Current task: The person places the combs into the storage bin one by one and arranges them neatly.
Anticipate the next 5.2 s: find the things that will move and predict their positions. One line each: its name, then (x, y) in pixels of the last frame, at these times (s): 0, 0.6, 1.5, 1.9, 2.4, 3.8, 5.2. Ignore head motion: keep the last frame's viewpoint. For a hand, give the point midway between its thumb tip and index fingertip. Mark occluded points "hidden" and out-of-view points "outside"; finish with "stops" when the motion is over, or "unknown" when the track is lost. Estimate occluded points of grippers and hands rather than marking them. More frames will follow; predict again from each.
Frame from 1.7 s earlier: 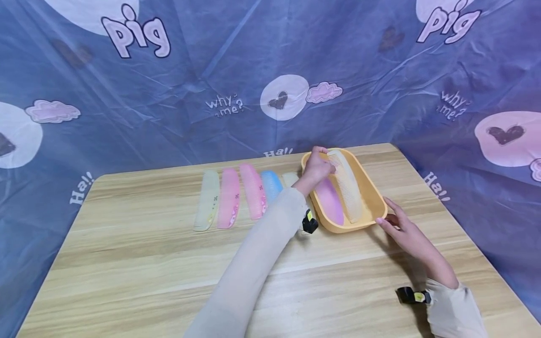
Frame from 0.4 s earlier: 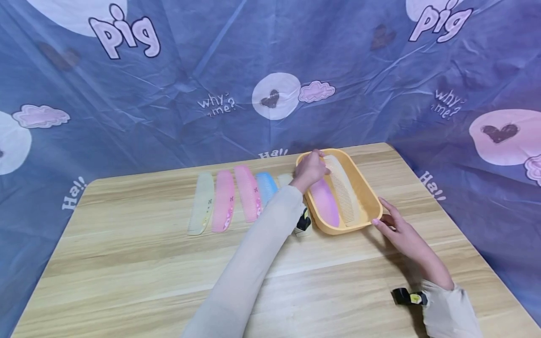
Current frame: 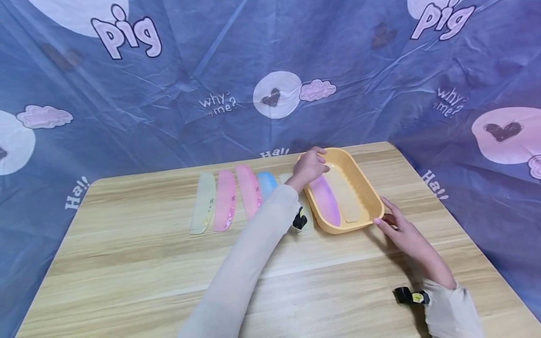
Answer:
left hand: (334, 160) (340, 166) (342, 185) (341, 189) (339, 190) (345, 178) (292, 162)

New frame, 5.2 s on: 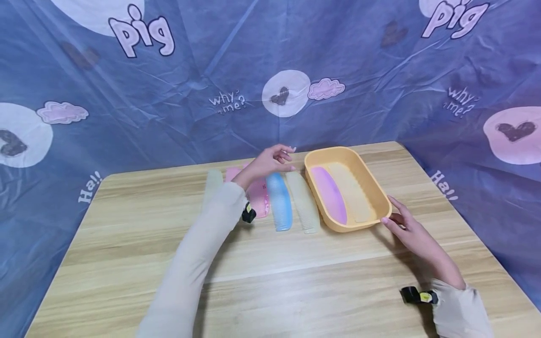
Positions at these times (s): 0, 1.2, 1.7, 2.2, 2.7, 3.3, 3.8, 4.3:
left hand: (299, 160) (227, 158) (216, 167) (218, 170) (216, 173) (214, 175) stops

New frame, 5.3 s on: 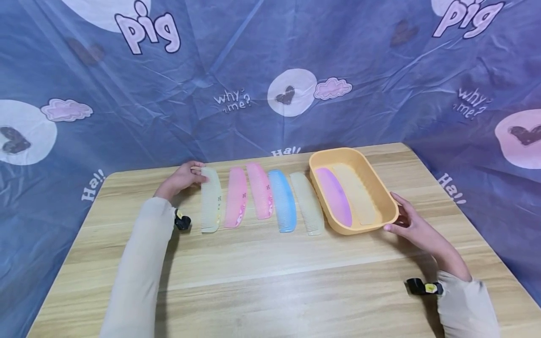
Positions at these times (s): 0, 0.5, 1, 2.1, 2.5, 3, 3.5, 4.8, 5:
pale green floral comb: (211, 199) (211, 195) (222, 192) (265, 169) (281, 165) (302, 162) (319, 168) (330, 185) (330, 186)
left hand: (209, 173) (208, 166) (218, 161) (256, 135) (272, 131) (292, 129) (308, 136) (325, 155) (325, 156)

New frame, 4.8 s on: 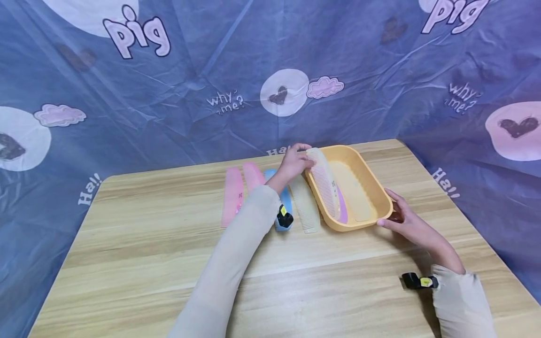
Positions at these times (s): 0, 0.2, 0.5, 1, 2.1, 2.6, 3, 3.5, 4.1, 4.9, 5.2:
pink floral comb: (232, 196) (232, 196) (232, 196) (232, 196) (232, 196) (232, 196) (232, 196) (232, 196) (232, 196) (225, 194) (222, 192)
left hand: (319, 154) (320, 155) (319, 157) (320, 159) (316, 157) (304, 156) (286, 153) (266, 155) (239, 164) (230, 171) (231, 172)

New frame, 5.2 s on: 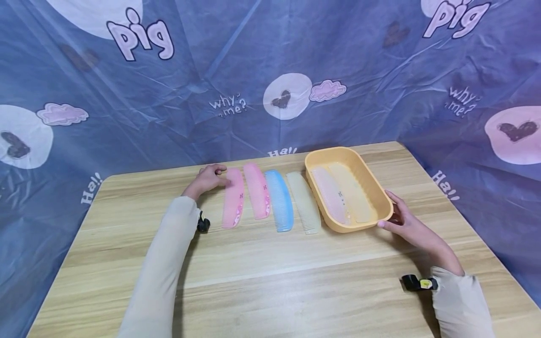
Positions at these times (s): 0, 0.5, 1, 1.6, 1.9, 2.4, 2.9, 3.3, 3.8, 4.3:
pink floral comb: (233, 198) (233, 197) (236, 201) (240, 206) (240, 206) (240, 207) (240, 207) (240, 205) (239, 199) (247, 193)

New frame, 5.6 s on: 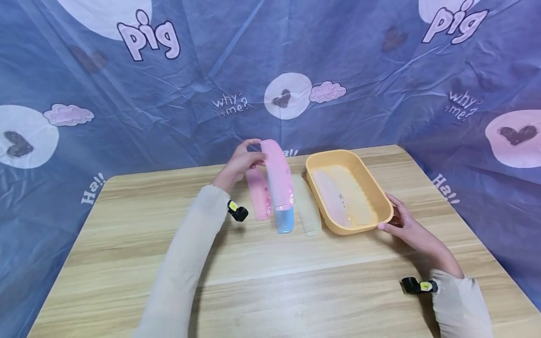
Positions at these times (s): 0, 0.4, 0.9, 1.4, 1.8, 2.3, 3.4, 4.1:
pink floral comb: (279, 175) (297, 173) (315, 172) (331, 175) (341, 177) (352, 181) (355, 185) (357, 187)
left hand: (268, 148) (285, 146) (302, 145) (316, 148) (327, 150) (338, 154) (344, 160) (348, 162)

